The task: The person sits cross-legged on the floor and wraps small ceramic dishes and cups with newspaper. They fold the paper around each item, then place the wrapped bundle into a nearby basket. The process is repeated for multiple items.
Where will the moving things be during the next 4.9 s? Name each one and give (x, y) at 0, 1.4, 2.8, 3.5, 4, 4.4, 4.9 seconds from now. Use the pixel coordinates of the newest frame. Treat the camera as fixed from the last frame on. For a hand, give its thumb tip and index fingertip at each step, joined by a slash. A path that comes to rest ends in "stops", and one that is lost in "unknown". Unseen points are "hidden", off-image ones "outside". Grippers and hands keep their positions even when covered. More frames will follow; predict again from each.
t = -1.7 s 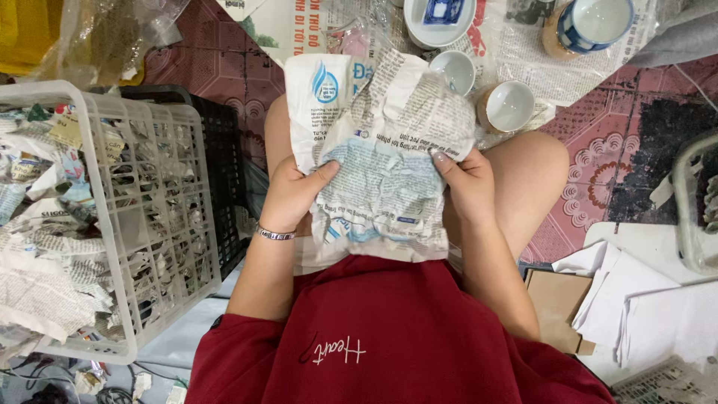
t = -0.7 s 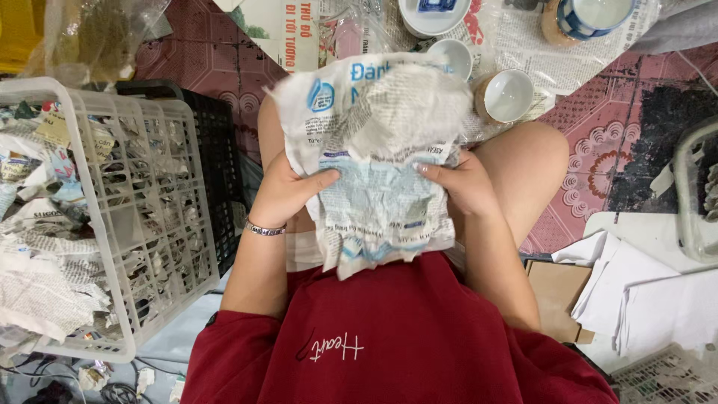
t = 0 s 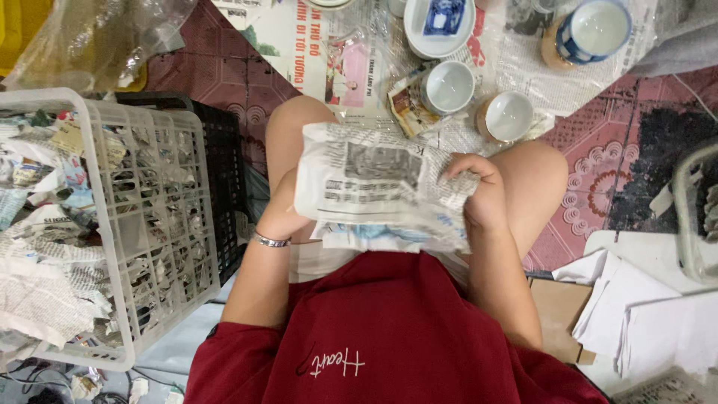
newspaper sheets with a light blue panel: (381, 187) (406, 206) (396, 191) (399, 223) (399, 229) (397, 225) (384, 229)
left hand: (337, 190)/(339, 157) (384, 182)/(382, 174) (372, 191)/(359, 145) (389, 204)/(378, 175) (389, 206)/(373, 186) (394, 213)/(386, 192) (374, 186)/(374, 176)
right hand: (447, 168)/(446, 171) (485, 165)/(450, 148) (435, 198)/(421, 186) (413, 197)/(409, 193) (410, 203)/(413, 198) (411, 204)/(409, 197) (401, 219)/(394, 212)

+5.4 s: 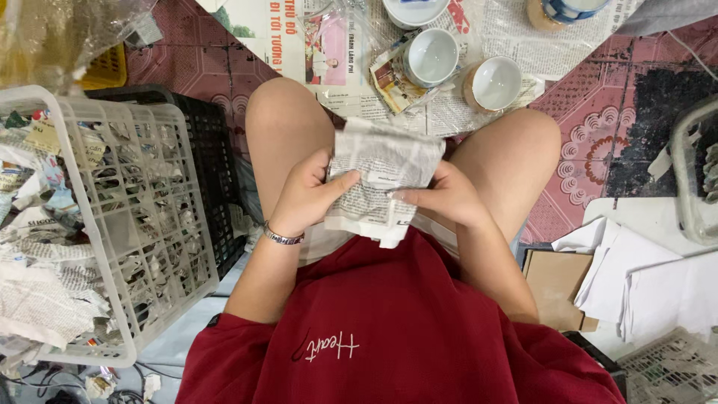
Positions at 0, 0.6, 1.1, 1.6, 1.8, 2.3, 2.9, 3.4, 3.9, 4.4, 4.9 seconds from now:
newspaper sheets with a light blue panel: (381, 182) (382, 178) (414, 117) (448, 15) (432, 34) (421, 38) (416, 19) (420, 38) (423, 35) (423, 16) outside
left hand: (355, 177)/(357, 160) (364, 181)/(359, 153) (395, 134)/(386, 71) (421, 12)/(421, 7) (421, 7)/outside (424, 38)/outside outside/(403, 9) outside/(391, 20) outside/(397, 10) outside (423, 1)/(424, 12)
right hand: (404, 198)/(396, 169) (421, 173)/(421, 137) (450, 120)/(438, 99) (450, 42)/outside (453, 41)/(449, 14) (467, 54)/(439, 22) (427, 16)/outside (427, 22)/(426, 16) (434, 44)/(438, 31) (448, 20)/(457, 30) (506, 6)/outside

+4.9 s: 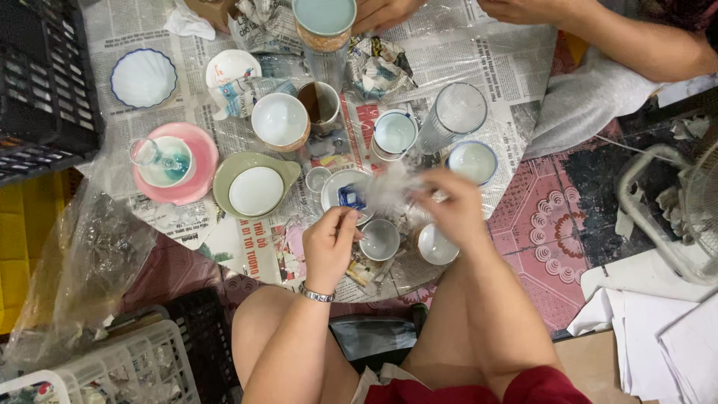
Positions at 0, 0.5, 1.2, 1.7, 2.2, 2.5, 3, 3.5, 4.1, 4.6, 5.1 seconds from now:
newspaper sheets with a light blue panel: (390, 189) (463, 101) outside outside outside outside outside hidden hidden hidden hidden
crumpled newspaper bundle with blue headline and colour pictures: hidden hidden hidden hidden outside outside outside outside (379, 215) (379, 219) (371, 222)
left hand: (353, 214)/(356, 217) (366, 223)/(368, 221) (378, 229)/(376, 228) (341, 199)/(343, 195) (343, 184)/(343, 184) (342, 182)/(342, 182) (344, 178)/(343, 177) (346, 194)/(348, 181) (377, 258)/(335, 189) (366, 237)/(344, 189) (328, 215)/(339, 191)
right hand: (413, 197)/(415, 181) (470, 123)/(471, 110) (424, 201)/(429, 171) (383, 63)/(387, 45) (358, 5)/outside (352, 5)/outside outside outside (399, 214)/(408, 195) (414, 236)/(424, 223) (396, 235)/(403, 226)

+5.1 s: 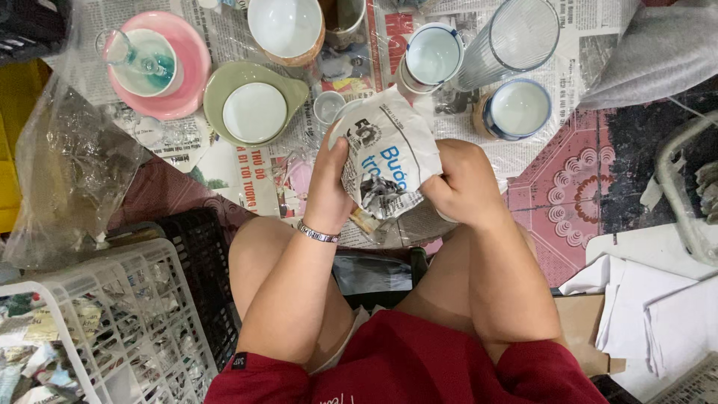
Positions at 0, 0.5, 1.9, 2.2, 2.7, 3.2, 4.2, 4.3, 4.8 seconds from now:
crumpled newspaper bundle with blue headline and colour pictures: (385, 155) (388, 148) (376, 147) (396, 148) (371, 138) (358, 136) (363, 144) (364, 145) (373, 133)
left hand: (337, 139)/(352, 113) (373, 154)/(354, 118) (328, 135)/(346, 118) (334, 130)/(355, 117) (318, 143)/(337, 122) (313, 132)/(333, 117) (299, 127)/(319, 115) (300, 128)/(316, 113) (304, 132)/(322, 139)
right hand: (413, 173)/(421, 165) (416, 151)/(429, 121) (396, 195)/(410, 155) (442, 179)/(444, 157) (413, 210)/(435, 137) (420, 176)/(418, 155) (403, 179)/(406, 148) (403, 173)/(407, 131) (436, 154)/(431, 132)

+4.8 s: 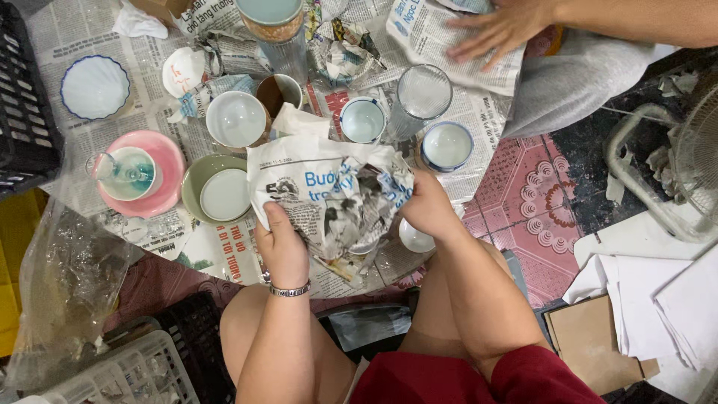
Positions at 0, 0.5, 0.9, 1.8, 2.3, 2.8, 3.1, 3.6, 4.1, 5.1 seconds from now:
crumpled newspaper bundle with blue headline and colour pictures: (330, 191) (325, 188) (323, 191) (339, 188) (342, 173) (332, 170) (320, 191) (362, 300) (392, 329) (405, 341)
left hand: (270, 203)/(289, 205) (270, 219)/(285, 213) (267, 218)/(283, 216) (292, 203)/(304, 187) (295, 196)/(307, 176) (276, 198)/(293, 173) (261, 228)/(275, 197) (289, 294)/(307, 264) (332, 323)/(338, 287) (347, 327)/(349, 312)
right hand: (388, 196)/(380, 179) (400, 184)/(389, 168) (402, 188)/(399, 176) (417, 193)/(399, 150) (424, 169)/(416, 157) (425, 170)/(414, 141) (424, 156)/(420, 137) (376, 280)/(362, 245) (399, 283)/(400, 271) (415, 269)/(405, 253)

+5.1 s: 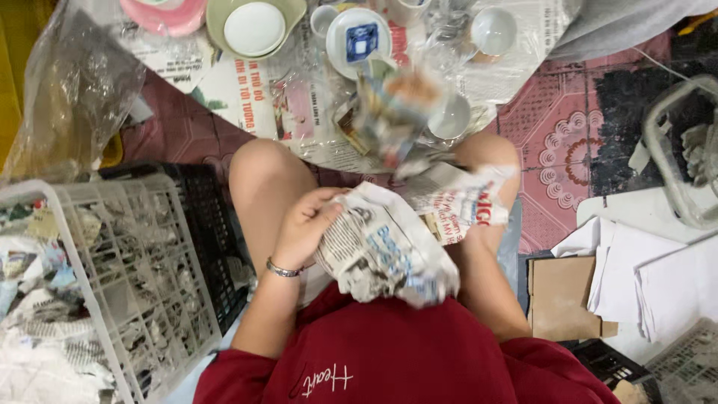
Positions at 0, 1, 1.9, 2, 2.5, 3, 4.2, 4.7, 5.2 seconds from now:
crumpled newspaper bundle with blue headline and colour pictures: (393, 238) (303, 223) (300, 210) (297, 220) (304, 212) (296, 206) (295, 218) (306, 222) (292, 222)
left hand: (339, 211)/(344, 199) (233, 224)/(230, 198) (237, 218)/(223, 193) (242, 226)/(213, 191) (228, 219)/(223, 191) (247, 239)/(214, 204) (239, 233)/(230, 205) (233, 223)/(238, 215) (235, 224)/(230, 208)
right hand: (424, 167)/(418, 152) (391, 191)/(391, 186) (351, 188)/(362, 188) (344, 192)/(365, 187) (335, 209)/(370, 167) (341, 216)/(374, 168) (407, 237)/(403, 233) (458, 144)/(437, 144) (339, 204)/(369, 168)

